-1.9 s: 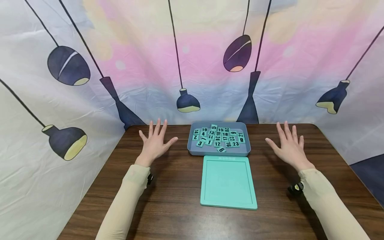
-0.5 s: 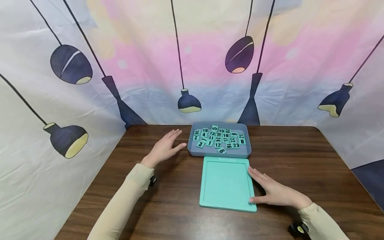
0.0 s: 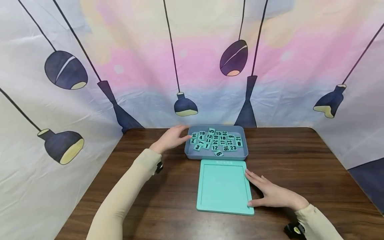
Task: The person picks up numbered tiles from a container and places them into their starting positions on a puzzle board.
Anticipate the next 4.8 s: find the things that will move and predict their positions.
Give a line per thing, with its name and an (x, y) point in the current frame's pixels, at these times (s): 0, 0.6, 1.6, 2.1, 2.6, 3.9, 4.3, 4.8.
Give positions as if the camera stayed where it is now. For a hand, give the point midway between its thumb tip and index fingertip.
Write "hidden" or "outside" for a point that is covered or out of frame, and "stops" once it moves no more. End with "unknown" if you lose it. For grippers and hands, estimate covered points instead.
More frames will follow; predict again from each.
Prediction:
green number 1 tile: (208, 146) (208, 146) (207, 147) (206, 148) (202, 139) (207, 172) stops
left hand: (187, 132) (201, 138) (202, 148) (201, 149) (199, 141) (203, 173) (202, 172) (201, 171)

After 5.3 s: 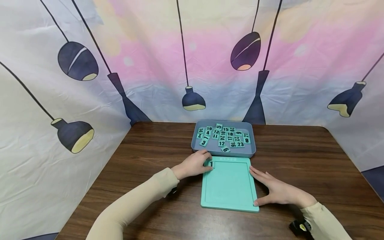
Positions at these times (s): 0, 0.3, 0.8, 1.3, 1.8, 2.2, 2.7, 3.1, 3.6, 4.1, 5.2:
green number 2 tile: (200, 136) (200, 136) (200, 136) (200, 136) hidden hidden hidden hidden (206, 129) (215, 152) (217, 175)
left hand: (208, 165) (206, 151) (202, 121) (201, 124) (199, 134) (199, 133) (200, 134) (199, 133) (204, 132) (213, 153) (212, 177)

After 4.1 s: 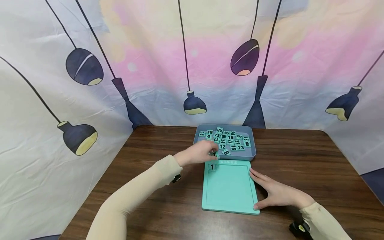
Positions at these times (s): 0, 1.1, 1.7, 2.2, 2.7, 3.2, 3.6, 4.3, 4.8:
green number 2 tile: (216, 155) (218, 178) (222, 177) (222, 173) (219, 167) stops
left hand: (214, 156) (212, 179) (217, 180) (218, 177) (216, 170) (215, 169) (213, 145) (209, 121) (208, 119)

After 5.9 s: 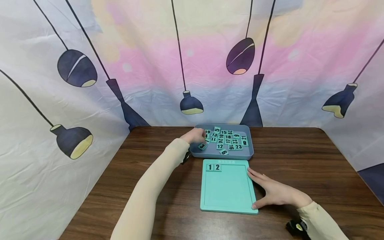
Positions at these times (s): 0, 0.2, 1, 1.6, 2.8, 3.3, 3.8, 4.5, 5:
green number 3 tile: (202, 146) (202, 146) (203, 147) (206, 140) (226, 158) (226, 167) stops
left hand: (201, 142) (200, 145) (199, 148) (203, 141) (223, 160) (223, 170) (221, 170) (221, 170) (220, 157)

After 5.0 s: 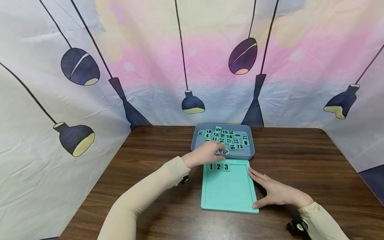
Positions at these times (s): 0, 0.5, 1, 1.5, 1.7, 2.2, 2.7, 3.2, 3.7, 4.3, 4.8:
left hand: (221, 156) (216, 141) (207, 128) (206, 124) (206, 124) (208, 121) (206, 125) (204, 131) (204, 134) (205, 137) (205, 140)

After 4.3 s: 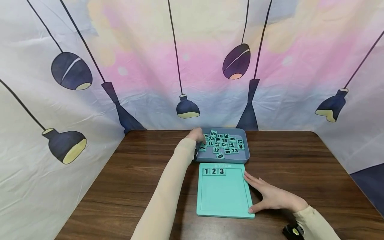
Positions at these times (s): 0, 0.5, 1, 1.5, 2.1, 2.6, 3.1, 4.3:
green number 4 tile: hidden hidden hidden (204, 143) (216, 138) (232, 159) (230, 171) (229, 172)
left hand: (201, 142) (200, 144) (199, 145) (199, 144) (212, 139) (228, 161) (226, 172) (227, 174)

